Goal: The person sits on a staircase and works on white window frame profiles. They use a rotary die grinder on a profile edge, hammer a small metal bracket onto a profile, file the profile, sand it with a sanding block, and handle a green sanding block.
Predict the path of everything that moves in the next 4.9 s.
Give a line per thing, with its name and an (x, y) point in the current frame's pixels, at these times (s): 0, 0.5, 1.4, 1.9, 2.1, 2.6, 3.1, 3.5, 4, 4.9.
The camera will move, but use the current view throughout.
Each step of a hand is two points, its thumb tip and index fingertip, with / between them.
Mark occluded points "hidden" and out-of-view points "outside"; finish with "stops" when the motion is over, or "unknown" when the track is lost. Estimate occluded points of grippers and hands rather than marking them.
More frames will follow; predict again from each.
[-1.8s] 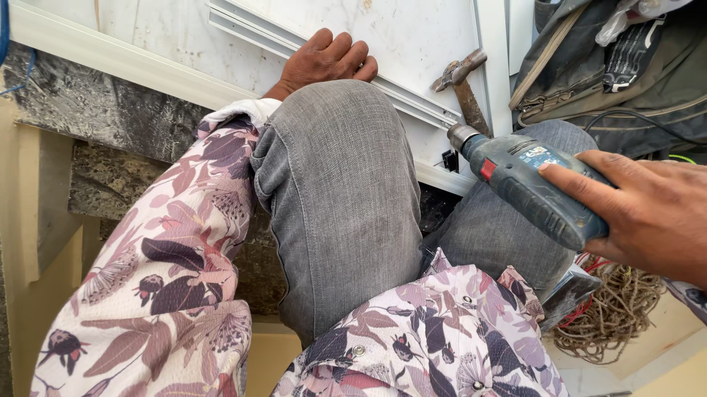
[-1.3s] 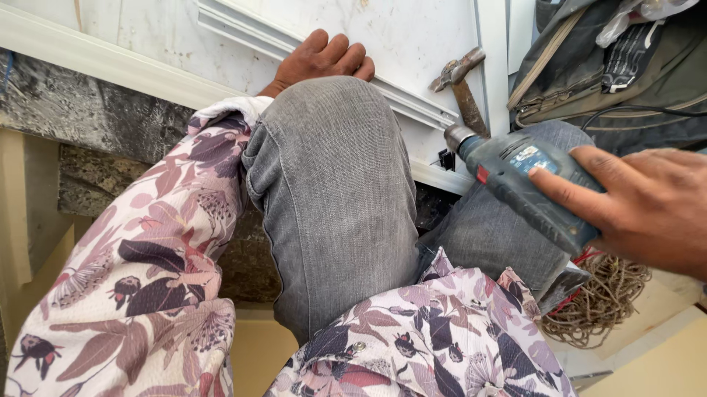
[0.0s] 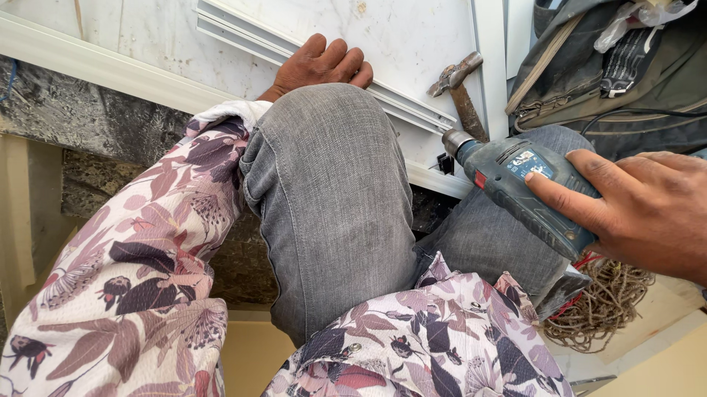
blue-grey electric drill: (525, 193) (524, 192) (524, 191) (506, 180) (519, 181) (517, 181) (516, 180) (515, 179) (501, 176) (590, 250)
short white window frame profile: (326, 71) (326, 71) (326, 72) (324, 63) (317, 72) (315, 76) (317, 70) (322, 70) (323, 68) (392, 135)
left hand: (409, 68)/(429, 13) (407, 66)/(429, 16) (388, 72)/(400, 33) (423, 51)/(437, 22) (409, 59)/(409, 27) (403, 63)/(417, 21) (406, 52)/(417, 20) (415, 48)/(430, 13) (422, 46)/(430, 11) (446, 139)/(484, 95)
right hand: (579, 250)/(522, 179) (578, 247)/(520, 182) (577, 243)/(521, 181) (572, 204)/(509, 161) (572, 245)/(521, 168) (564, 245)/(513, 171) (561, 237)/(509, 170) (566, 229)/(508, 173) (552, 189)/(493, 161) (570, 296)/(615, 270)

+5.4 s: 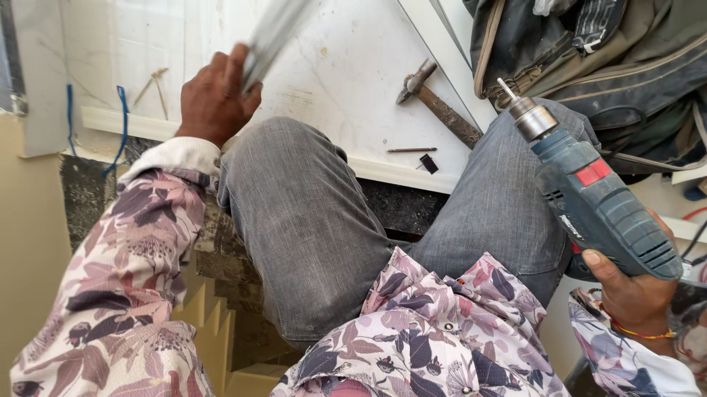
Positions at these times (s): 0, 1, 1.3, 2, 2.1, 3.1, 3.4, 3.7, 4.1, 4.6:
blue-grey electric drill: (597, 196) (571, 182) (534, 177) (466, 141) (465, 141) (440, 136) (442, 133) (418, 136) (406, 136) (410, 138)
short white window frame profile: (263, 46) (276, 80) (285, 95) (250, 89) (250, 90) (255, 88) (252, 89) (253, 85) (245, 75) (245, 74)
left hand: (282, 61)/(264, 5) (297, 82)/(296, 44) (317, 107)/(313, 60) (280, 69)/(265, 54) (279, 70)/(265, 56) (273, 75)/(264, 61) (269, 75)/(260, 64) (271, 71)/(263, 59) (269, 62)/(263, 43) (269, 52)/(267, 34)
right hand: (589, 252)/(634, 205) (569, 239)/(607, 196) (543, 234)/(574, 172) (484, 191)/(502, 120) (485, 193)/(503, 122) (462, 184)/(471, 110) (459, 184)/(472, 111) (445, 192)/(443, 110) (447, 202)/(417, 113) (457, 199)/(419, 117)

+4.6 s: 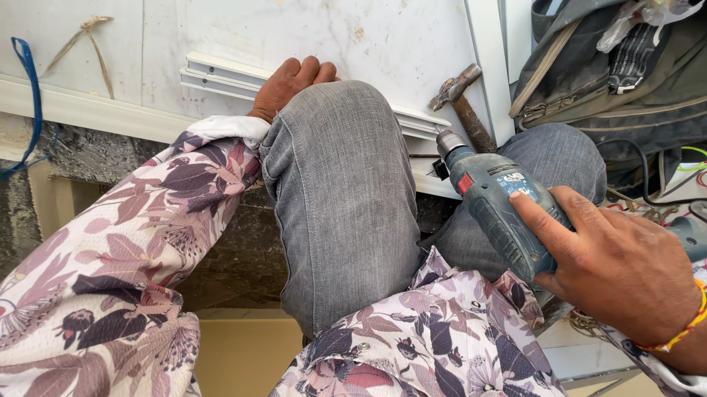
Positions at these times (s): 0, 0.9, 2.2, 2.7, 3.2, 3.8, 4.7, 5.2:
blue-grey electric drill: (500, 207) (509, 190) (507, 176) (502, 175) (502, 175) (500, 173) (506, 184) (545, 209)
short white window frame profile: (316, 98) (315, 94) (299, 90) (301, 89) (301, 88) (306, 92) (311, 99) (309, 111)
left hand: (351, 77)/(353, 57) (346, 79)/(347, 60) (343, 70)/(344, 47) (349, 62)/(354, 40) (358, 56)/(360, 33) (353, 69)/(351, 47) (358, 72)/(362, 54) (368, 78)/(370, 53)
right hand: (541, 274)/(523, 199) (562, 262)/(518, 181) (575, 251)/(510, 172) (575, 244)/(504, 170) (575, 236)/(502, 169) (562, 238)/(508, 163) (552, 249)/(541, 166) (568, 265)/(582, 191)

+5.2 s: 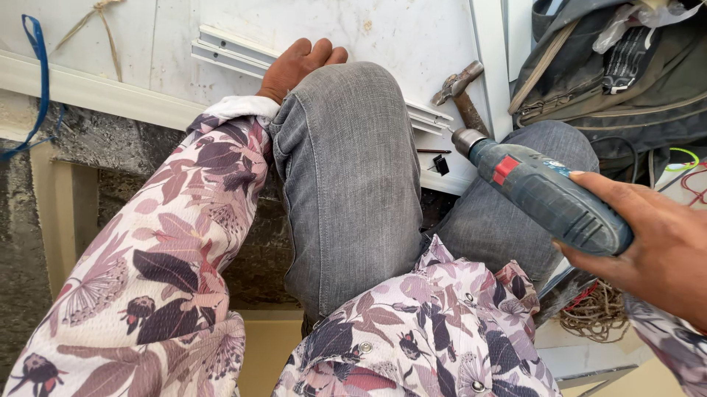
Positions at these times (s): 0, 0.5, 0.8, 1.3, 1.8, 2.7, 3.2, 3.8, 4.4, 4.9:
blue-grey electric drill: (544, 192) (519, 190) (516, 187) (509, 186) (499, 191) (503, 191) (500, 193) (565, 192) (594, 272) (590, 250)
short white window frame profile: (321, 83) (320, 82) (320, 80) (318, 79) (321, 75) (324, 74) (325, 74) (328, 67) (352, 134) (381, 179)
left hand: (381, 52)/(385, 25) (359, 61)/(360, 43) (353, 60)/(352, 44) (355, 60)/(358, 41) (363, 58)/(364, 40) (356, 58)/(361, 41) (358, 63)/(358, 48) (374, 50)/(381, 26) (392, 124)/(396, 103) (433, 182)/(397, 168)
right hand: (564, 246)/(579, 174) (539, 242)/(552, 175) (536, 238)/(548, 170) (531, 242)/(538, 172) (541, 251)/(519, 178) (558, 251)/(517, 180) (546, 253)/(518, 184) (604, 255)/(609, 174) (583, 313)/(610, 293) (594, 297)/(574, 270)

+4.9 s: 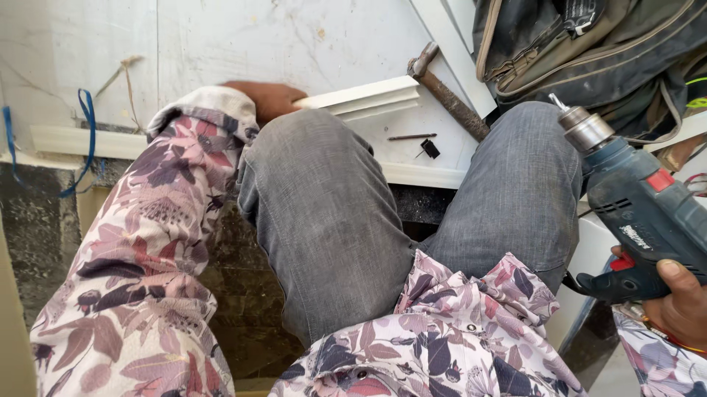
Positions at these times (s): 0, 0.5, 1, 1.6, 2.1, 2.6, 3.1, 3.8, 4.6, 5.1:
blue-grey electric drill: (641, 207) (624, 183) (674, 63) (627, 48) (616, 43) stops
short white window frame profile: (304, 110) (302, 88) (322, 90) (310, 91) (293, 61) (280, 58) stops
small black and metal bracket: (430, 149) (430, 149) (430, 149) (430, 149) (430, 149) (429, 140) (353, 118) (344, 127) (361, 67) (374, 71)
left hand: (363, 108)/(343, 119) (333, 96)/(323, 107) (354, 109)/(315, 74) (331, 104)/(317, 66) (302, 70)/(308, 41) (302, 98)/(316, 53) (345, 128)/(353, 127) (341, 112)/(349, 104) (370, 77)/(372, 54) (381, 75)/(380, 57)
right hand: (666, 263)/(632, 240) (666, 213)/(612, 199) outside/(642, 61) (694, 20)/(611, 36) (578, 65)/(588, 48) (415, 148)/(426, 124) (344, 119)/(353, 91) (347, 137)/(344, 102) (431, 82)/(450, 44) (432, 87)/(443, 61)

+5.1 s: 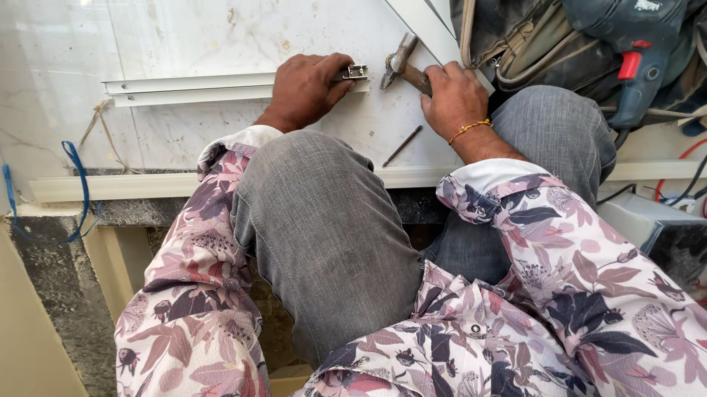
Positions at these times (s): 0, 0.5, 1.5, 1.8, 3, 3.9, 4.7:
wooden-handled hammer: (433, 86) (437, 50) (435, 120) (428, 93) (415, 123) (443, 124) (434, 128)
right hand: (410, 89)/(417, 59) (404, 58)/(425, 20) (419, 127)/(429, 84) (405, 116)/(416, 83) (390, 146)/(407, 125) (420, 136)/(422, 132) (416, 139)/(420, 135)

